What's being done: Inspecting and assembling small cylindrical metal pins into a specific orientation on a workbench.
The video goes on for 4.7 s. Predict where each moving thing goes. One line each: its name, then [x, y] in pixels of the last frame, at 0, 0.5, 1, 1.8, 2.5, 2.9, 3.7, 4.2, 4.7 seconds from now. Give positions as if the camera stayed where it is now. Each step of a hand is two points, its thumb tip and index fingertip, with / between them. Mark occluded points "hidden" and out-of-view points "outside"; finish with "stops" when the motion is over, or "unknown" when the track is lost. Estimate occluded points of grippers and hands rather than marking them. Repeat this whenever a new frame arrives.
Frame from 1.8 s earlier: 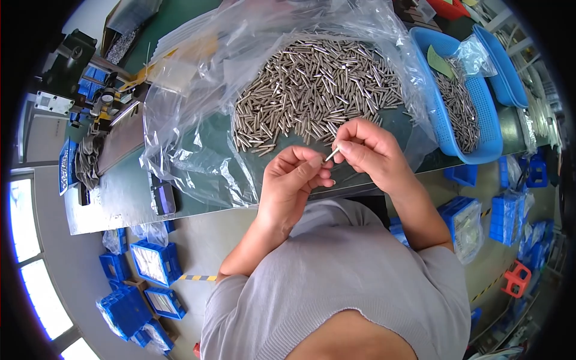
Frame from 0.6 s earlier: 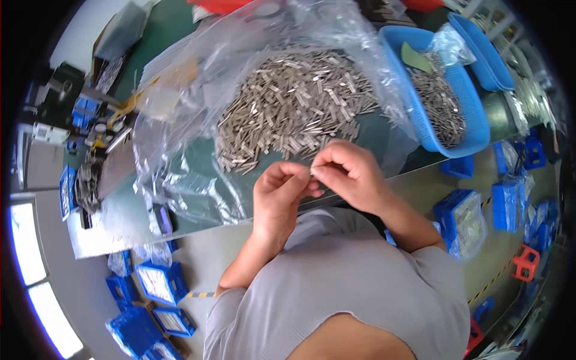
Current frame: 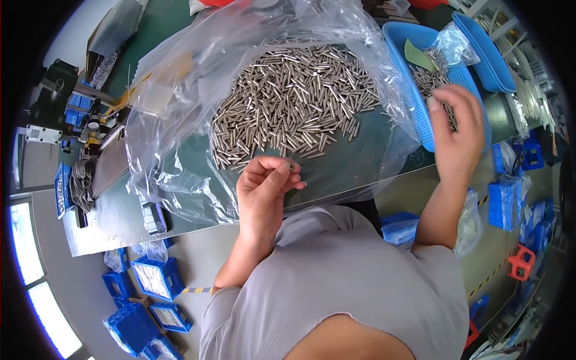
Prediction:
small metal ring gauge: [292, 166] [293, 173] [300, 174] [302, 174] [294, 173] [291, 173] [301, 178] [286, 172] [284, 172]
small metal pin: hidden [318, 156] [309, 172] [364, 138] hidden hidden hidden hidden hidden
small metal pin: hidden hidden hidden hidden [317, 160] [317, 161] [304, 178] [357, 158] hidden
left hand: [281, 166]/[285, 164] [283, 172]/[286, 170] [293, 173]/[296, 172] [294, 171]/[296, 171] [285, 172]/[289, 172] [281, 172]/[284, 172] [291, 176]/[295, 174] [278, 171]/[281, 171] [275, 173]/[278, 171]
right hand: [430, 105]/[433, 97] [331, 158]/[330, 152] [321, 166]/[325, 162] [378, 125]/[367, 131] [333, 159]/[331, 153] [331, 162]/[330, 155] [313, 173]/[316, 169] [347, 140]/[339, 142] [316, 165]/[318, 161]

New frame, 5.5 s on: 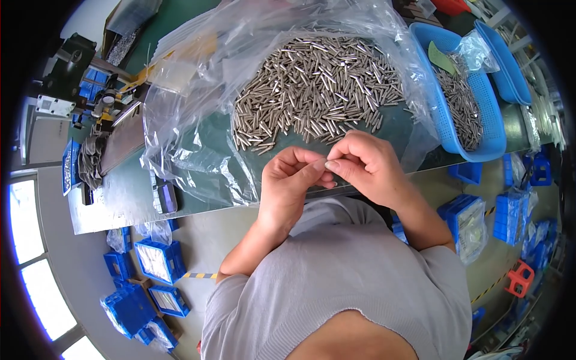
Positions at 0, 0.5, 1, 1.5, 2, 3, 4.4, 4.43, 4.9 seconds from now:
small metal ring gauge: [310, 157] [314, 156] [303, 160] [314, 162] [319, 164] [305, 161] [315, 163] [315, 163] [305, 159]
small metal pin: hidden hidden [333, 149] [326, 160] [321, 163] hidden hidden hidden hidden
small metal pin: hidden hidden hidden hidden hidden hidden [318, 162] [318, 163] [369, 132]
left hand: [317, 162]/[318, 161] [303, 156]/[304, 154] [294, 159]/[298, 159] [305, 160]/[308, 159] [311, 164]/[314, 161] [297, 160]/[299, 159] [308, 162]/[310, 161] [308, 161]/[310, 161] [298, 157]/[300, 157]
right hand: [333, 162]/[337, 159] [469, 100]/[470, 94] [345, 149]/[345, 143] [336, 158]/[342, 151] [325, 164]/[331, 157] [340, 154]/[342, 145] [323, 165]/[324, 160] [323, 164]/[324, 160] [373, 122]/[361, 118]

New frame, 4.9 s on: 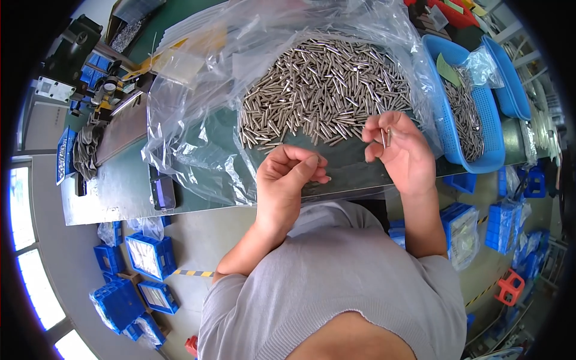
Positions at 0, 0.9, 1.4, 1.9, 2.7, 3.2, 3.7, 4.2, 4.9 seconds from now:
small metal ring gauge: [318, 159] [316, 161] [322, 162] [317, 159] [316, 159] [324, 162] [316, 161] [301, 157] [322, 159]
small metal pin: hidden [334, 149] [324, 160] [382, 140] hidden hidden hidden hidden hidden
small metal pin: hidden hidden hidden hidden [334, 144] [330, 160] [355, 144] hidden hidden
small metal pin: hidden hidden hidden hidden hidden hidden hidden [323, 142] [334, 157]
left hand: [311, 157]/[313, 157] [308, 158]/[312, 158] [312, 159]/[317, 159] [309, 158]/[312, 158] [306, 157]/[310, 158] [316, 160]/[318, 160] [309, 159]/[311, 159] [293, 156]/[294, 155] [314, 159]/[317, 158]
right hand: [389, 129]/[377, 124] [341, 150]/[342, 146] [333, 160]/[331, 153] [384, 122]/[375, 126] [348, 148]/[350, 142] [339, 157]/[344, 152] [366, 137]/[362, 141] [331, 145]/[334, 139] [348, 149]/[350, 148]

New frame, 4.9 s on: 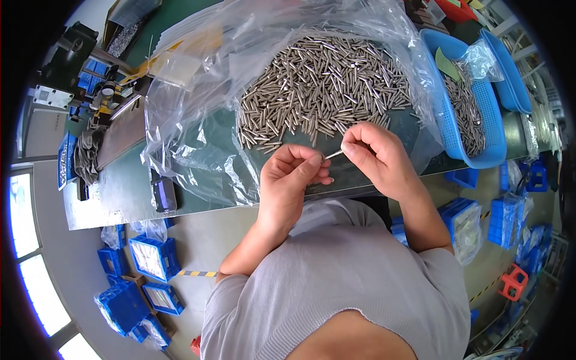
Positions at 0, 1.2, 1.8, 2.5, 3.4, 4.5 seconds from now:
small metal pin: [334, 155] [476, 107] hidden hidden hidden hidden
small metal pin: hidden hidden hidden [347, 153] [326, 157] hidden
right hand: [348, 146]/[350, 146] [474, 104]/[477, 97] [353, 142]/[359, 135] [360, 153]/[360, 146] [336, 160]/[334, 157] [366, 152]/[370, 148]

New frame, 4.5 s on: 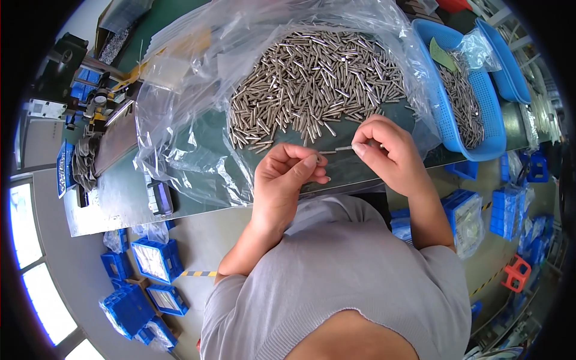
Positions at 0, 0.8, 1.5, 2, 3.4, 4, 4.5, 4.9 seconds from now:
small metal ring gauge: [319, 158] [322, 163] [301, 153] [316, 158] [315, 156] [321, 162] stops
small metal pin: [344, 148] [325, 163] hidden hidden hidden hidden hidden hidden
left hand: [308, 156]/[311, 155] [316, 161]/[317, 161] [292, 153]/[297, 151] [307, 155]/[312, 155] [307, 154]/[310, 153] [314, 161]/[317, 160] stops
right hand: [359, 147]/[363, 144] [333, 165]/[337, 160] [326, 157]/[326, 146] [333, 153]/[333, 149] [342, 147]/[347, 142] [327, 156]/[333, 153] stops

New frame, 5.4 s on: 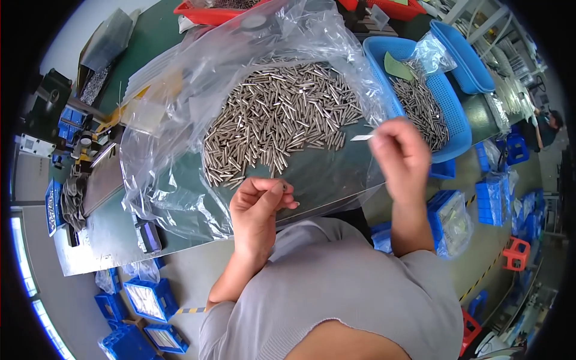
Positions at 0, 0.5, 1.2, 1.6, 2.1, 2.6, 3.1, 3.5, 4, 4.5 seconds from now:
small metal ring gauge: [284, 186] [260, 182] [252, 187] [249, 188] [257, 187] [265, 187] [283, 195] [283, 195] [268, 190] [280, 193]
left hand: [277, 185]/[280, 184] [250, 184]/[253, 181] [244, 188]/[246, 184] [240, 191]/[242, 187] unknown
right hand: [377, 136]/[381, 135] [324, 149]/[322, 139] [314, 167]/[309, 160] [288, 173]/[280, 167] [309, 184]/[302, 177] [311, 180]/[307, 174] [298, 189]/[296, 184] [291, 195]/[293, 190] [301, 178]/[296, 170] [300, 177]/[299, 174]

